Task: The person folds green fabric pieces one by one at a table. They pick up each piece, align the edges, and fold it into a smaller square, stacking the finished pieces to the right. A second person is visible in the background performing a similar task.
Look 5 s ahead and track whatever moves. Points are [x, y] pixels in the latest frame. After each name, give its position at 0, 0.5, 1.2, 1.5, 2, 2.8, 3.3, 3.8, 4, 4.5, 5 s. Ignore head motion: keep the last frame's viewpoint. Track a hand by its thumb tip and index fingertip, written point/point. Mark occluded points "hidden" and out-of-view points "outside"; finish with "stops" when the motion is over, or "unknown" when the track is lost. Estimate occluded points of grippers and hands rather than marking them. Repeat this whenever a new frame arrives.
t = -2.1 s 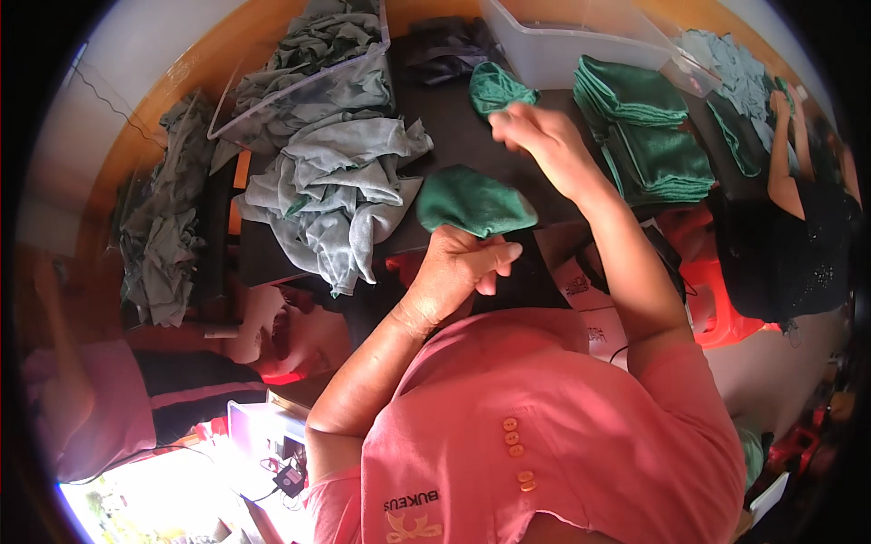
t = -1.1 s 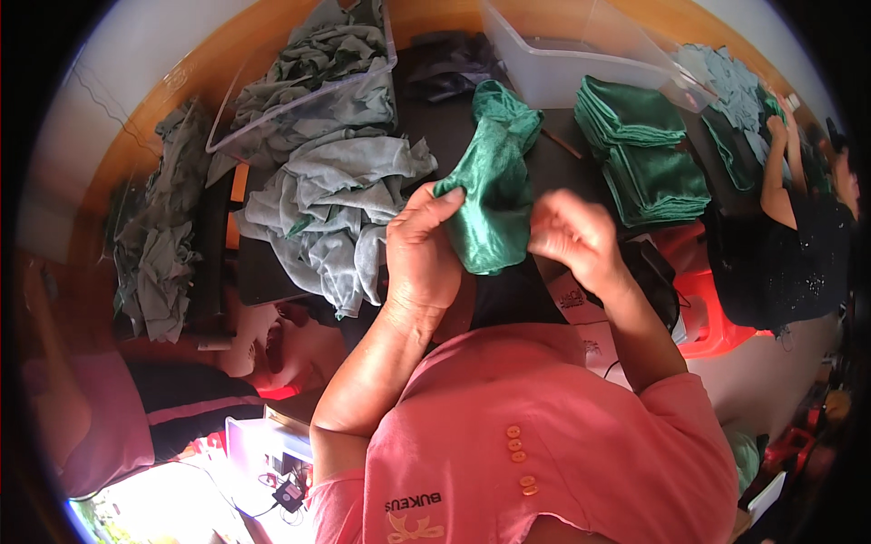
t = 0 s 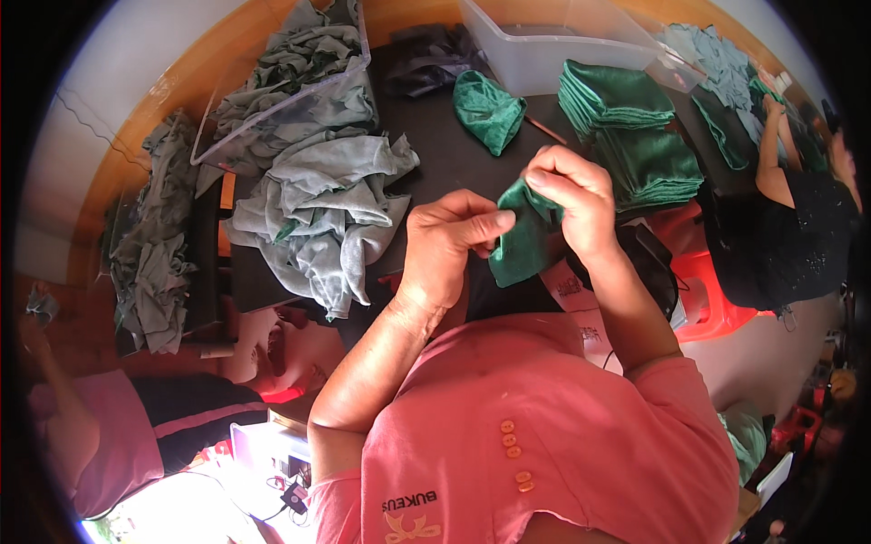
green satin fabric piece: [524, 231] [500, 228] [497, 249] [496, 230] [502, 220] [495, 229] [496, 208] [503, 203] [504, 197] [493, 199] [494, 208]
left hand: [504, 213]/[499, 216] [483, 192]/[479, 196] [487, 215]/[483, 191] [484, 226]/[478, 213] [499, 222]/[495, 213] [477, 224]/[472, 189] [503, 244]/[488, 189] [495, 230]/[490, 211] [486, 219]/[485, 208] [460, 217]/[466, 218] [451, 254]/[452, 257]
right hand: [530, 174]/[533, 176] [489, 218]/[498, 216] [494, 214]/[492, 192] [504, 208]/[506, 186] [516, 205]/[524, 188] [515, 214]/[513, 208] [520, 203]/[521, 196] [517, 209]/[526, 191] [517, 212]/[527, 197] [515, 196]/[522, 170] [511, 190]/[526, 178]

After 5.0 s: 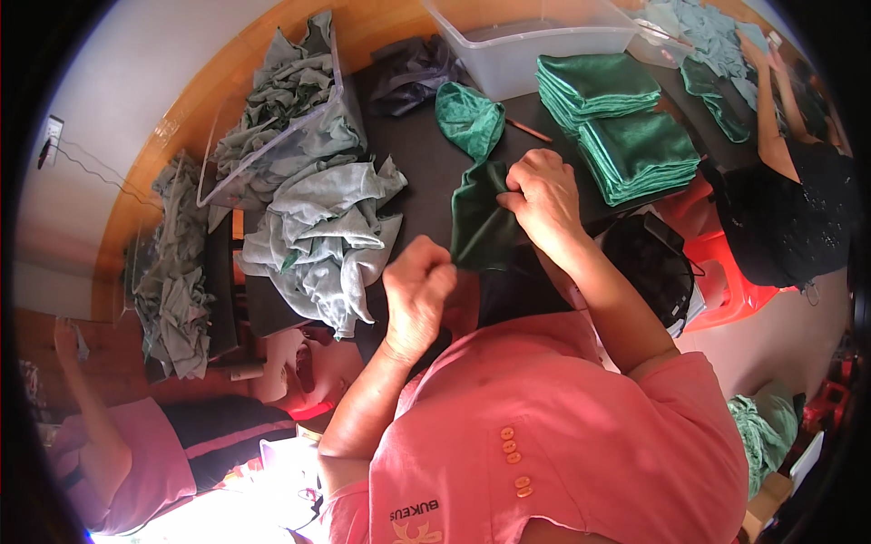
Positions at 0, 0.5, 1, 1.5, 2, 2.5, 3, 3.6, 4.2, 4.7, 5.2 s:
green satin fabric piece: [485, 218] [495, 214] [486, 208] [493, 214] [484, 214] [477, 233] [452, 149] [433, 121] stops
green satin piece with grey backing: hidden hidden hidden hidden hidden hidden hidden [343, 182] [456, 240] [441, 228] [451, 237]
left hand: [445, 267]/[447, 270] [463, 192]/[471, 189] [473, 203]/[466, 182] [471, 218]/[481, 210] [477, 223]/[478, 216] [388, 230]/[399, 230] [375, 289]/[379, 282] [371, 258]/[378, 233] [455, 217]/[457, 215] [453, 246]/[450, 238] [463, 242]/[443, 239]
right hand: [505, 195]/[517, 182] [511, 191]/[527, 184] [499, 189]/[502, 169] [506, 192]/[509, 171] [500, 210]/[512, 184] [494, 228]/[489, 192] [477, 132]/[461, 125] [375, 166]/[379, 162] [477, 261]/[476, 244] [458, 223]/[459, 230] [471, 221]/[465, 224]

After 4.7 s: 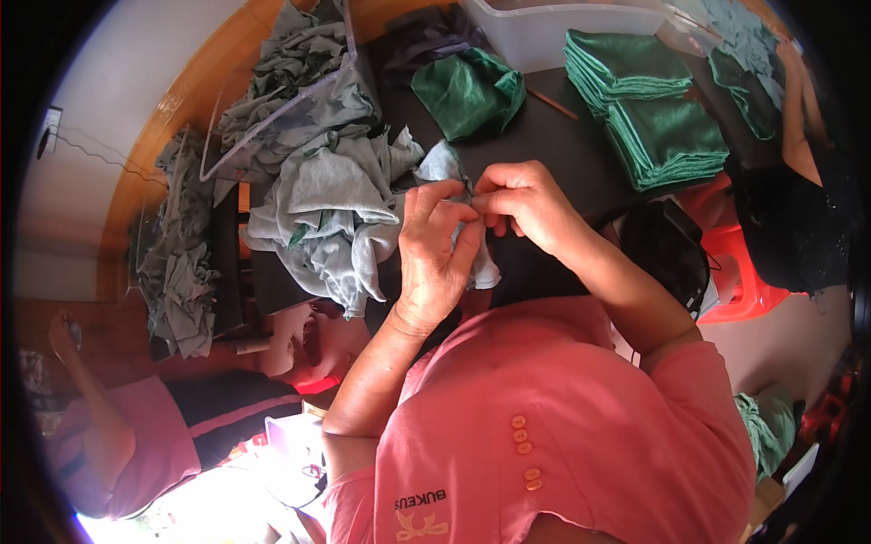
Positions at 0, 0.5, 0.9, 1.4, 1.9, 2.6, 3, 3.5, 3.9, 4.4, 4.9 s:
green satin piece with grey backing: [460, 204] [471, 214] [483, 223] [487, 233] [484, 221] [471, 223] [475, 229] [482, 227] [449, 165] [537, 260] [455, 205]
left hand: [472, 223]/[469, 215] [483, 219]/[462, 215] [478, 222]/[475, 223] [492, 229]/[478, 228] [473, 215]/[471, 192] [461, 212]/[468, 194] [460, 217]/[470, 201] [453, 221]/[476, 184] [456, 173]/[453, 154] [574, 298]/[562, 312] [512, 229]/[513, 231]
right hand: [478, 200]/[479, 207] [493, 198]/[486, 201] [497, 208]/[495, 211] [498, 214]/[498, 220] [486, 226]/[489, 228] [502, 208]/[495, 208] [508, 184]/[502, 193] [505, 181]/[509, 184] [458, 153]/[474, 148] [403, 187]/[422, 177] [485, 185]/[499, 203]

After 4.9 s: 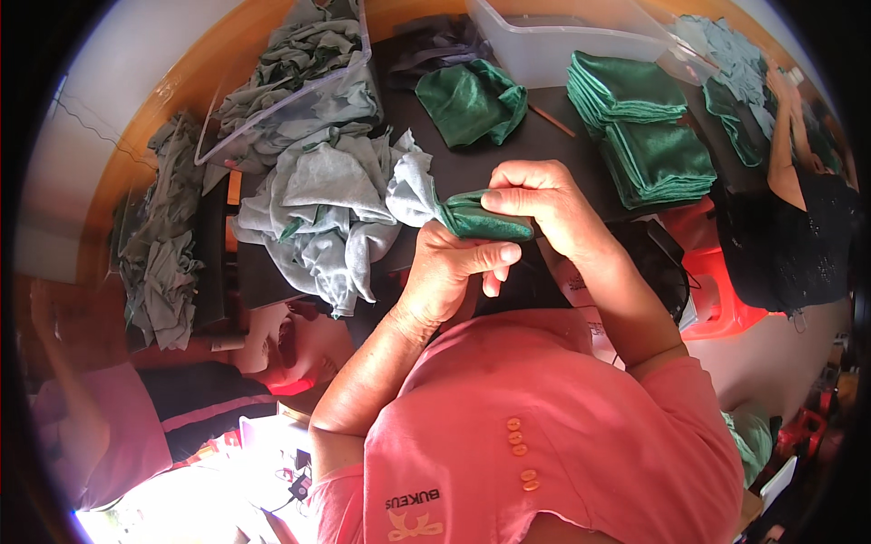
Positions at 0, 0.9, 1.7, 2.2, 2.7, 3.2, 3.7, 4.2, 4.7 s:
green satin piece with grey backing: [456, 209] [466, 226] [478, 213] [507, 218] [507, 213] [499, 218] [505, 235] [498, 241] [489, 247]
left hand: [510, 236]/[511, 238] [496, 257]/[503, 274] [464, 225]/[485, 240] [501, 231]/[491, 213] [473, 207]/[469, 191] [473, 201]/[475, 160] [491, 214]/[497, 199] [488, 222]/[496, 212] [483, 232]/[494, 217]
right hand: [488, 192]/[499, 211] [445, 212]/[450, 197] [486, 207]/[492, 216] [516, 217]/[509, 211] [504, 232]/[504, 228] [513, 253]/[515, 247] [525, 222]/[521, 218] [511, 233]/[521, 229] [513, 232]/[511, 231]

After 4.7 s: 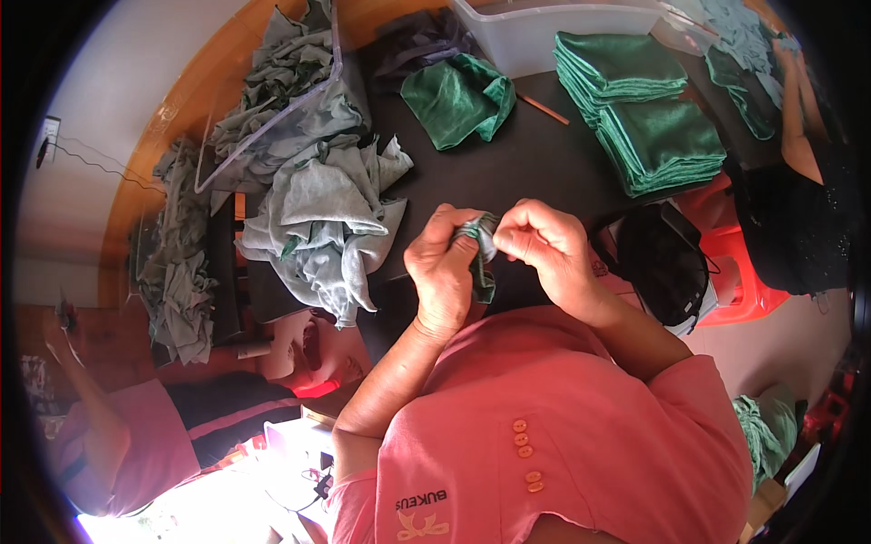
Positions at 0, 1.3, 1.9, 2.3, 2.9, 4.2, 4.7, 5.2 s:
green satin piece with grey backing: [480, 250] [474, 200] [525, 275] [447, 226] [480, 241] [472, 212] [503, 237] [490, 208]
left hand: [474, 235]/[483, 219] [461, 196]/[457, 185] [555, 332]/[566, 329] [469, 254]/[503, 255] [505, 259]/[518, 269] [526, 262]/[526, 280] [455, 240]/[442, 190] [429, 192]/[426, 184]
right hand: [503, 233]/[502, 232] [464, 183]/[477, 184] [383, 225]/[403, 213] [451, 192]/[481, 212] [447, 208]/[444, 204] [437, 150]/[446, 148] [493, 186]/[504, 170] [490, 189]/[500, 186]

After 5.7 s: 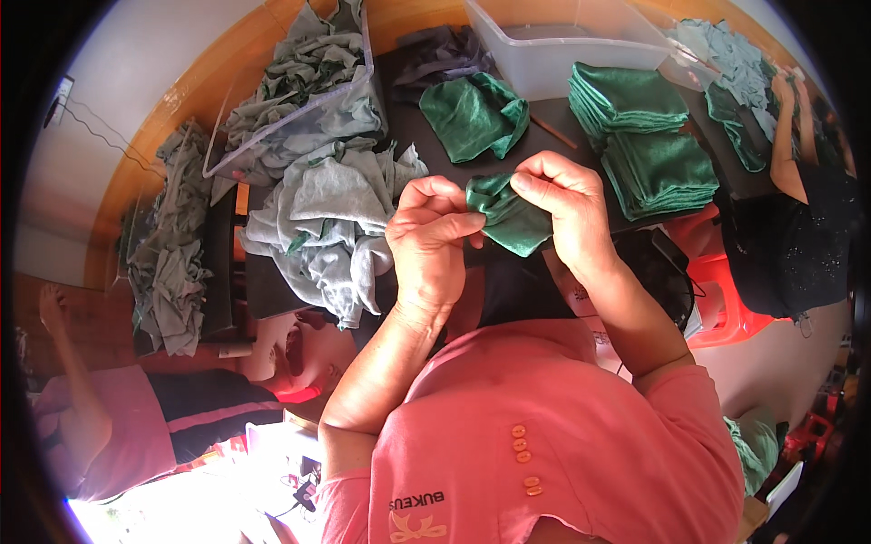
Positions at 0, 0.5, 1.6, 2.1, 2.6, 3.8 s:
green satin piece with grey backing: [508, 214] [501, 220] [514, 213] [486, 213] [481, 213] [421, 154]
thin wooden stick: [553, 132] [553, 132] [553, 132] [553, 132] [553, 132] [572, 190]
left hand: [476, 215]/[455, 188] [481, 225]/[464, 198] [486, 224]/[477, 207] [454, 188]/[447, 172] [422, 161]/[410, 134] [435, 197]/[423, 180]
right hand: [512, 183]/[516, 188] [509, 219]/[508, 204] [535, 194]/[537, 203] [535, 244]/[537, 205] [527, 213]/[525, 210] [593, 247]/[593, 211]

